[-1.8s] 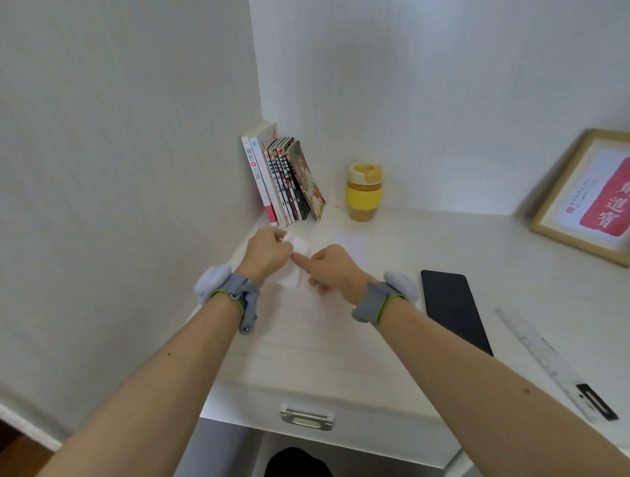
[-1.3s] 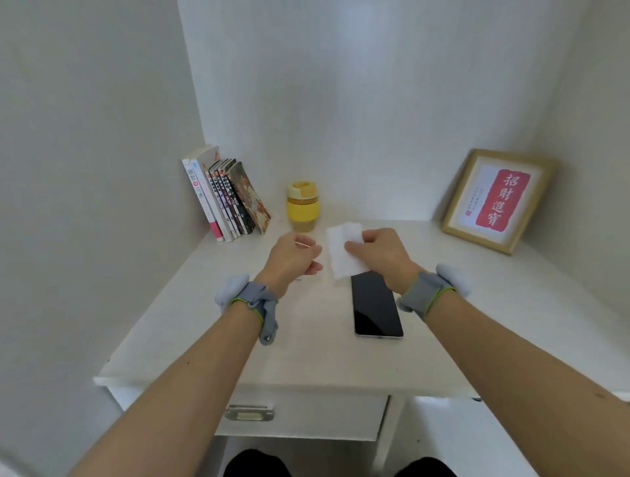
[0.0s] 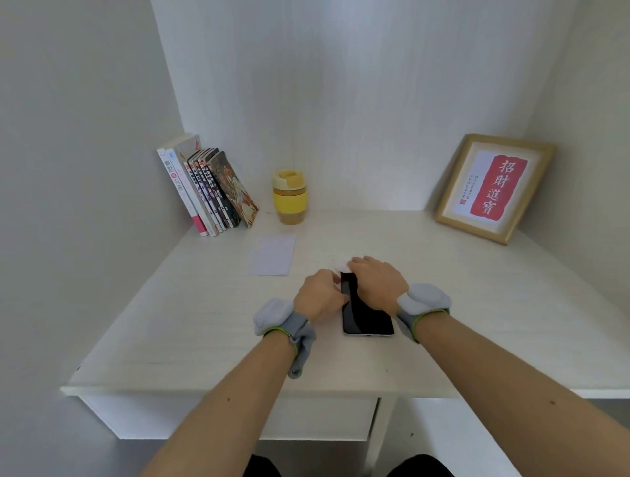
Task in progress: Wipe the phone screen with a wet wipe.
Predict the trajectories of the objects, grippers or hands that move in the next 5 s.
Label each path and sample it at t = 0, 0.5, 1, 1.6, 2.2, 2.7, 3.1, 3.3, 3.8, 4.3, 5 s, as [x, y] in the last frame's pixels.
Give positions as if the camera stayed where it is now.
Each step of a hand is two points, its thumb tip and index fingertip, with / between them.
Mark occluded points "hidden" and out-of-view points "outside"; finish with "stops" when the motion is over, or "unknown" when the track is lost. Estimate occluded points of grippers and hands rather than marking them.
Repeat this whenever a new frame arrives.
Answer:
white wet wipe: [345, 268] [351, 287] [359, 274] [355, 284] [338, 324] [340, 309] [357, 321] [360, 311] [359, 280] [356, 266] [352, 273]
black smartphone: [365, 307] [361, 299] [364, 301] [361, 301] [365, 293] [362, 288] [368, 290] [367, 291] [366, 299] stops
left hand: [345, 294]/[335, 277] [345, 291]/[342, 270] [347, 296]/[348, 276] [345, 294]/[349, 279] [356, 287]/[352, 288] [349, 279]/[350, 283] [357, 293]/[347, 280] [356, 292]/[347, 278] [355, 290]/[348, 278] [351, 285]/[346, 270] [342, 279]/[341, 270]
right hand: [361, 278]/[355, 271] [378, 302]/[365, 294] [381, 288]/[375, 278] [385, 304]/[368, 292] [363, 327]/[358, 332] [358, 304]/[357, 313] [372, 316]/[375, 320] [377, 308]/[379, 314] [374, 284]/[373, 283] [369, 263]/[369, 266] [365, 280]/[367, 281]

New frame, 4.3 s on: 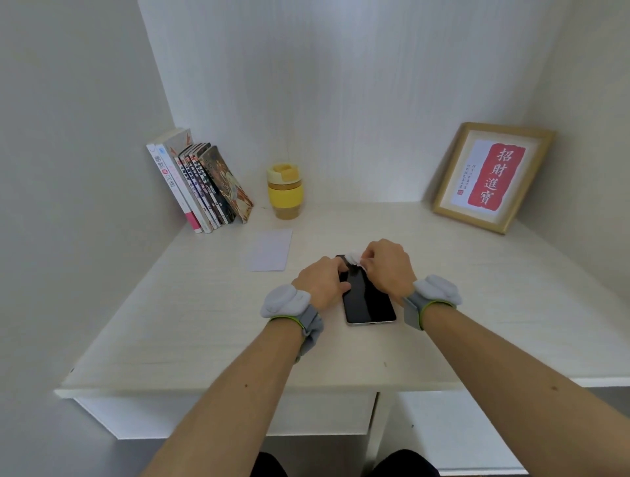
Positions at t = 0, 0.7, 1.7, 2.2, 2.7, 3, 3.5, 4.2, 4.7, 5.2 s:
white wet wipe: [353, 260] [349, 267] [341, 241] [342, 277] [337, 270] [339, 272] [341, 257] [349, 274] [327, 253] [236, 265]
black smartphone: [364, 291] [361, 291] [359, 290] [354, 289] [354, 284] [356, 284] [356, 287] [355, 280] [351, 291] [356, 280]
left hand: [348, 279]/[343, 264] [339, 274]/[338, 264] [327, 275]/[306, 273] [372, 317]/[333, 281] [364, 306]/[333, 280] [363, 310]/[335, 280] [364, 310]/[330, 283] [363, 309]/[332, 282] [344, 300]/[327, 290] [223, 265]/[219, 272]
right hand: [366, 256]/[367, 259] [362, 273]/[364, 274] [343, 246]/[340, 246] [347, 284]/[341, 287] [342, 273]/[337, 281] [343, 276]/[340, 282] [352, 261]/[353, 268] [366, 279]/[364, 285] [334, 245]/[339, 266] [235, 250]/[238, 266]

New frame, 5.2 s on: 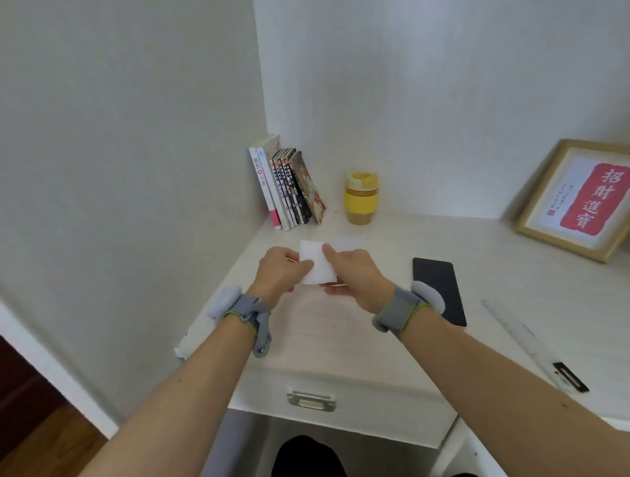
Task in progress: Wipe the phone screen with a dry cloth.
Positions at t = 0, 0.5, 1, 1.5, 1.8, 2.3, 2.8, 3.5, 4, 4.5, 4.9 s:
white wet wipe: [316, 263] [261, 253] [261, 262] [250, 265] stops
thin white dry cloth: hidden hidden hidden [310, 273] [366, 275] [441, 284] [441, 298] [427, 297] [422, 289] [419, 262] [416, 278]
left hand: [311, 261]/[307, 266] [250, 244]/[247, 254] [245, 255]/[235, 259] [302, 238]/[307, 260] [365, 246]/[366, 263] [430, 270]/[431, 265] [421, 272]/[416, 265] [419, 281]/[403, 271] [435, 307]/[409, 272] [431, 306]/[416, 287] [423, 306]/[404, 269]
right hand: [323, 248]/[322, 263] [272, 277]/[280, 280] [262, 297]/[278, 288] [306, 264]/[312, 270] [368, 259]/[374, 262] [444, 267]/[443, 268] [447, 279]/[445, 274] [430, 279]/[427, 282] [434, 301]/[424, 297] [409, 273]/[413, 263] [417, 292]/[410, 277]

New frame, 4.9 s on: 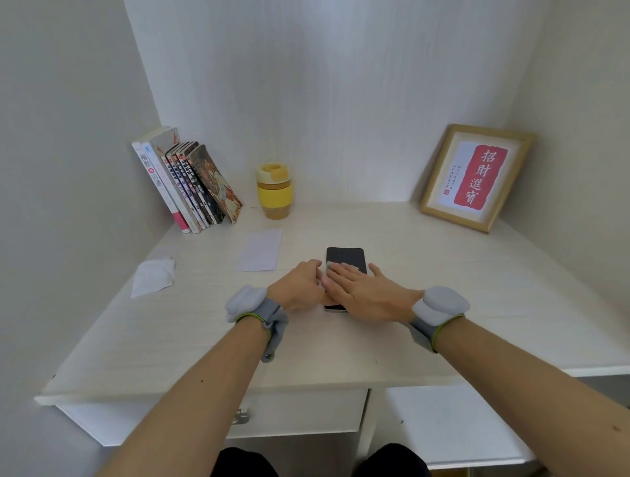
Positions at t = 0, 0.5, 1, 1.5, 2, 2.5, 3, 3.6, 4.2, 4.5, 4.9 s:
thin white dry cloth: [328, 269] [332, 252] [346, 265] [334, 289] [338, 293] [354, 291] [353, 272] [330, 253] [339, 272] [333, 258] [331, 247]
left hand: [336, 296]/[319, 261] [345, 298]/[328, 270] [346, 296]/[321, 259] [336, 315]/[320, 270] [333, 310]/[323, 268] [349, 307]/[334, 273] [359, 309]/[334, 283] [348, 307]/[333, 277] [349, 309]/[332, 280] [345, 304]/[329, 277] [345, 292]/[323, 278]
right hand: [328, 283]/[325, 268] [325, 263]/[331, 251] [338, 278]/[343, 266] [327, 303]/[330, 284] [334, 312]/[333, 293] [346, 308]/[353, 284] [351, 288]/[346, 279] [331, 260]/[329, 253] [343, 289]/[336, 281] [334, 272]/[330, 261] [330, 252]/[328, 247]

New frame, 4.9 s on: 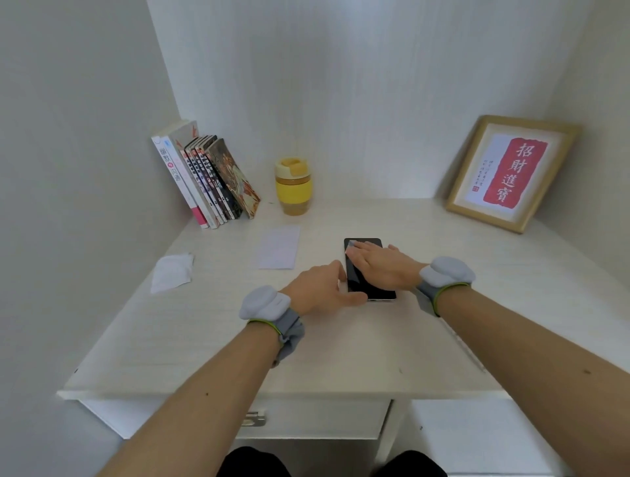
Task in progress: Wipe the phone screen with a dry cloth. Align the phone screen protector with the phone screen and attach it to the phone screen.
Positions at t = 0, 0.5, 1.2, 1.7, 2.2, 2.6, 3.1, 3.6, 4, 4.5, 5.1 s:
thin white dry cloth: [351, 246] [355, 269] [352, 283] [348, 278] [322, 249] [265, 271] [181, 305] hidden hidden hidden hidden
left hand: [366, 294]/[343, 278] [365, 298]/[345, 271] [361, 283]/[345, 278] [344, 258]/[344, 263] [317, 236]/[321, 238] [255, 259]/[260, 262] [174, 293]/[175, 297] [176, 292]/[168, 286] [292, 259]/[298, 264] [323, 256]/[323, 260] [267, 247]/[252, 247]
right hand: [351, 251]/[348, 245] [359, 276]/[359, 279] [364, 285]/[339, 281] [359, 267]/[362, 262] [326, 234]/[319, 253] [275, 267]/[275, 261] [199, 303]/[202, 295] [204, 280]/[218, 283] [312, 257]/[306, 266] [350, 264]/[346, 271] [288, 246]/[306, 247]

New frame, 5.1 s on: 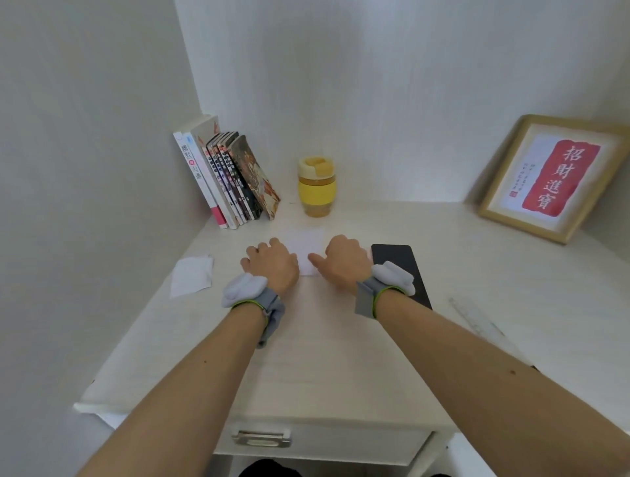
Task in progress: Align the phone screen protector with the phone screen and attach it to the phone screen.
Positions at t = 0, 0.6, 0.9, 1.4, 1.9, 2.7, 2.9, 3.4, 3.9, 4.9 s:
clear screen protector: [305, 252] [306, 249] [315, 246] [397, 273] [400, 276] stops
left hand: [289, 252]/[273, 251] [290, 255]/[284, 241] [294, 225]/[277, 227] [384, 232]/[383, 232] [384, 267]/[379, 262] [388, 274]/[380, 268] [388, 273]/[379, 268] [389, 274]/[371, 258] [430, 305]/[425, 294] [411, 277]/[383, 259]
right hand: [312, 252]/[331, 253] [323, 259]/[319, 255] [327, 254]/[330, 246] [416, 257]/[414, 263] [421, 271]/[416, 277] [421, 276]/[423, 280] [420, 275]/[422, 279] [416, 276]/[422, 271] [411, 278]/[417, 273] [413, 263]/[418, 275]

